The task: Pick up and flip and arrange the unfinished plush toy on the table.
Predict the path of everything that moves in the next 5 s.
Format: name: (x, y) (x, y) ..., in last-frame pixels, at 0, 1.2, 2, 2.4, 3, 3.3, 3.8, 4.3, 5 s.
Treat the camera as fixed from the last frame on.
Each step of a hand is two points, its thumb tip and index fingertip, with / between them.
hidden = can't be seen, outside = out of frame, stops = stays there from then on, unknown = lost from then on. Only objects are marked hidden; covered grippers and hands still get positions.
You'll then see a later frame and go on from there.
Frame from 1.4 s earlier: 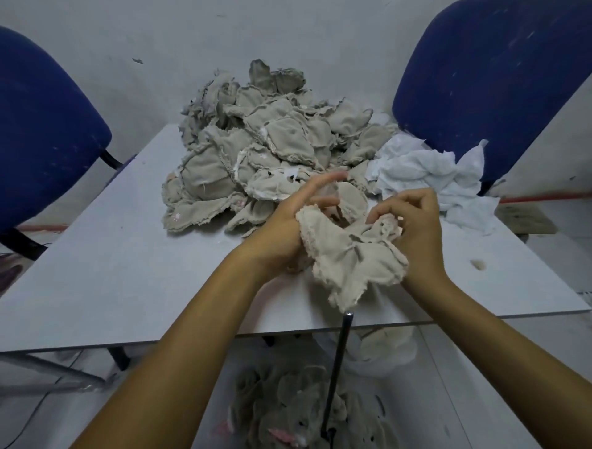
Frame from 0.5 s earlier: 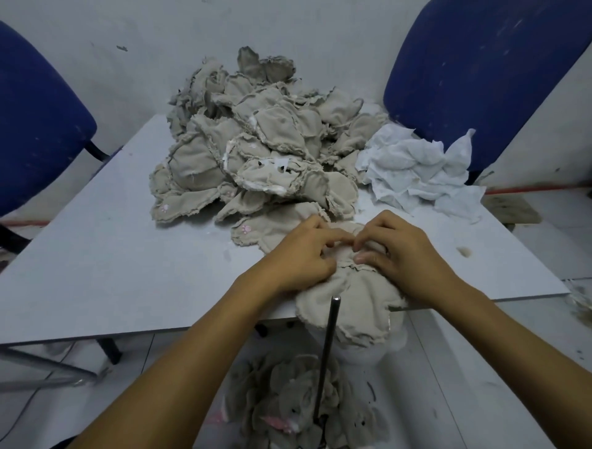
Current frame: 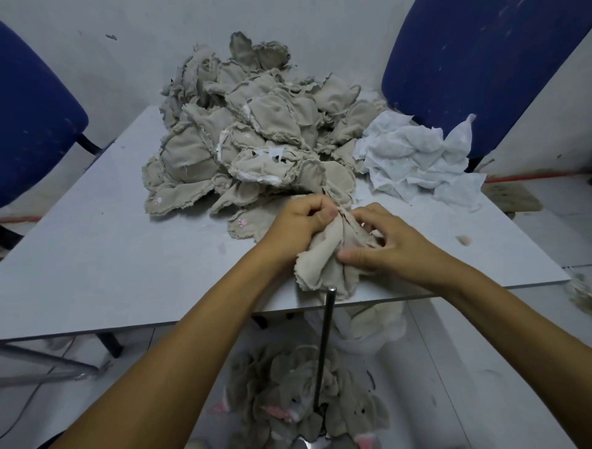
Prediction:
grey plush elephant skin with pink hat: (335, 255) (329, 276) (327, 297) (336, 226) (322, 250) (325, 248) (328, 267) (337, 304) (318, 249)
left hand: (332, 208)/(336, 220) (322, 275)/(304, 296) (306, 322)/(300, 330) (324, 243)/(312, 233) (312, 255)/(302, 250) (330, 258)/(314, 253) (314, 286)/(315, 259) (311, 323)/(308, 333) (313, 234)/(303, 227)
right hand: (334, 248)/(330, 227) (336, 297)/(341, 291) (338, 326)/(343, 318) (338, 237)/(356, 230) (327, 255)/(340, 257) (336, 240)/(353, 254) (329, 256)/(346, 266) (339, 328)/(341, 331) (340, 269)/(323, 255)

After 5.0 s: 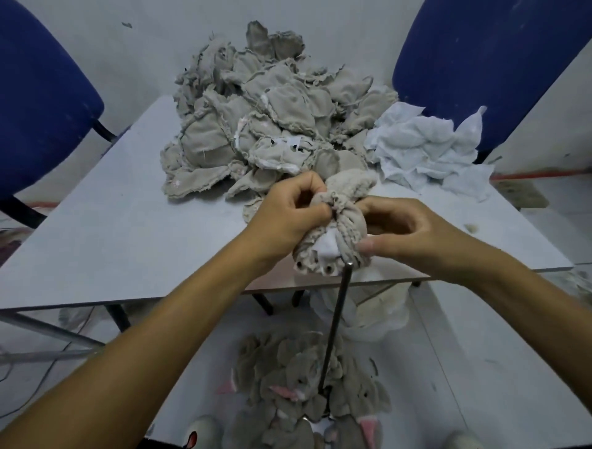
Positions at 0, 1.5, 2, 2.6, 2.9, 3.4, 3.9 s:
grey plush elephant skin with pink hat: (335, 225) (334, 223) (331, 207) (322, 200) (332, 190) (334, 191) (337, 272)
left hand: (330, 212)/(321, 205) (326, 228)/(324, 219) (327, 231)/(322, 223) (321, 217)/(313, 218) (336, 224)/(331, 225) (323, 234)/(316, 229) (316, 299)/(315, 301)
right hand: (355, 244)/(339, 231) (332, 213)/(331, 220) (338, 218)/(352, 236) (327, 219)/(332, 234) (350, 214)/(363, 231) (362, 242)/(364, 242) (350, 289)/(354, 299)

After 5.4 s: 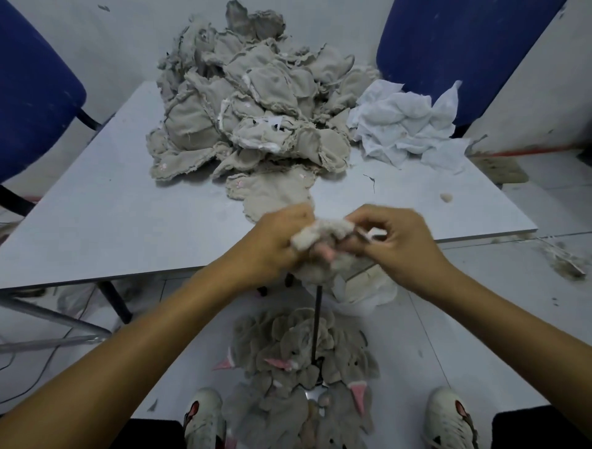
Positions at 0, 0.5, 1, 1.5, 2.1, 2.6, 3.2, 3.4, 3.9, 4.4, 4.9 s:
grey plush elephant skin with pink hat: (326, 245) (317, 251) (324, 251) (332, 206) (358, 182) (359, 185) (324, 191) (321, 203) (315, 217) (322, 208) (323, 190)
left hand: (344, 252)/(340, 245) (318, 264)/(314, 264) (328, 277)/(321, 258) (331, 249)/(337, 180) (341, 200)/(345, 164) (332, 189)/(336, 184) (305, 178)/(315, 162) (320, 188)/(319, 187) (326, 210)/(317, 204) (326, 189)/(334, 168) (307, 198)/(298, 206)
right hand: (333, 241)/(337, 233) (317, 254)/(320, 241) (330, 276)/(335, 255) (348, 176)/(348, 174) (365, 153)/(362, 155) (389, 164)/(383, 168) (348, 180)/(342, 151) (329, 200)/(327, 180) (323, 213)/(324, 196) (329, 184)/(333, 179) (338, 197)/(338, 194)

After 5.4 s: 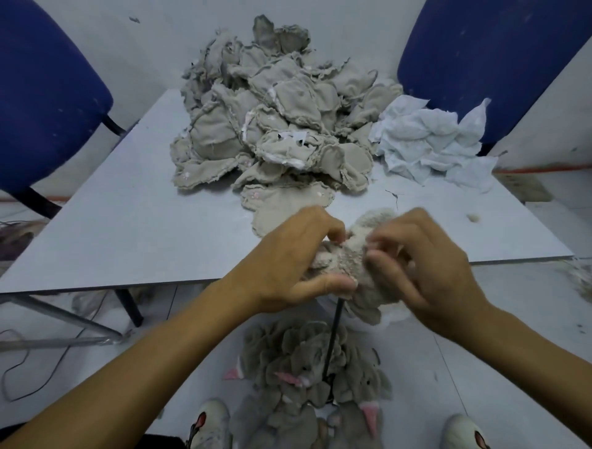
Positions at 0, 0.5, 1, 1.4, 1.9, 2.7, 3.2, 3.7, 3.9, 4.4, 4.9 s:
grey plush elephant skin with pink hat: (353, 261) (353, 274) (358, 271) (360, 264) (348, 277) (351, 266) (350, 193) (385, 181) (382, 193) (380, 220) (356, 234)
left hand: (356, 273)/(340, 242) (326, 279)/(318, 278) (355, 276)/(343, 268) (354, 256)/(357, 244) (347, 279)/(313, 277) (339, 303)/(374, 242) (340, 167)/(360, 154) (358, 189)/(347, 179) (358, 204)/(347, 195) (366, 192)/(357, 196) (363, 232)/(349, 215)
right hand: (365, 252)/(364, 234) (356, 284)/(378, 277) (375, 259)/(380, 266) (367, 245)/(370, 244) (360, 269)/(376, 279) (376, 238)/(368, 248) (340, 226)/(351, 164) (367, 197)/(368, 180) (368, 210)/(354, 193) (369, 210)/(372, 179) (360, 218)/(363, 218)

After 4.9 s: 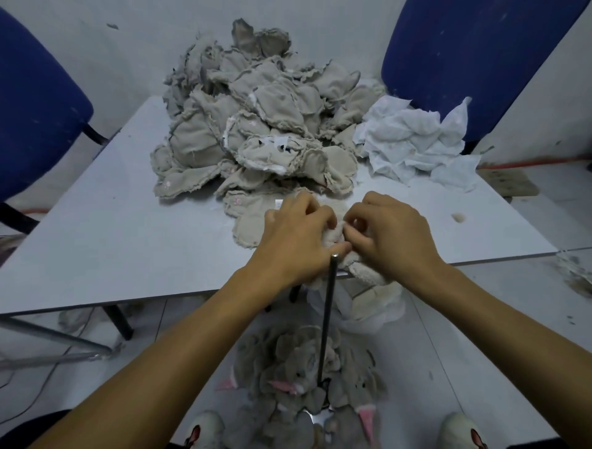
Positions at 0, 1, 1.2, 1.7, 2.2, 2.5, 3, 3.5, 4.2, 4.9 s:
grey plush elephant skin with pink hat: (340, 239) (334, 260) (339, 268) (334, 270) (325, 267) (321, 281) (327, 267) (329, 270) (322, 273) (326, 225)
left hand: (347, 237)/(333, 220) (328, 276)/(328, 245) (332, 284)/(339, 251) (338, 286)/(336, 251) (324, 263)/(322, 245) (324, 291)/(318, 269) (323, 284)/(328, 256) (332, 280)/(333, 268) (328, 270)/(331, 260) (278, 181)/(289, 158)
right hand: (344, 223)/(347, 222) (338, 276)/(356, 277) (341, 256)/(357, 224) (373, 265)/(381, 270) (352, 268)/(357, 255) (347, 288)/(358, 280) (344, 282)/(356, 282) (349, 281)/(365, 287) (354, 275)/(358, 280) (348, 182)/(349, 161)

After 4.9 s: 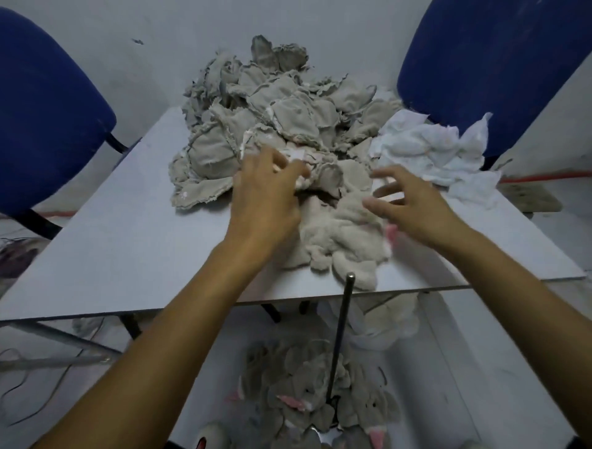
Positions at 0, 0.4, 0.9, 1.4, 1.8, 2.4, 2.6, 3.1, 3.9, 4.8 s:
grey plush elephant skin with pink hat: (340, 241) (352, 241) (357, 240) (357, 234) (332, 251) (325, 248) (321, 248) (325, 252) (323, 250) (333, 231)
small white fabric pouch: hidden (400, 174) (393, 184) (402, 167) (354, 219) (349, 226) (338, 224) (345, 228) hidden hidden
left hand: (293, 195)/(305, 173) (354, 234)/(347, 224) (350, 218)/(347, 222) (353, 207)/(349, 209) (341, 218)/(345, 214) (329, 216)/(333, 208) (325, 215)/(330, 205) (337, 212)/(338, 205) (330, 212)/(338, 205) (335, 217)/(331, 167)
right hand: (364, 198)/(366, 176) (416, 195)/(416, 179) (406, 184)/(400, 174) (411, 167)/(409, 162) (348, 230)/(350, 213) (350, 230)/(340, 217) (332, 227)/(331, 225) (344, 227)/(340, 229) (335, 230)/(329, 226) (345, 221)/(337, 185)

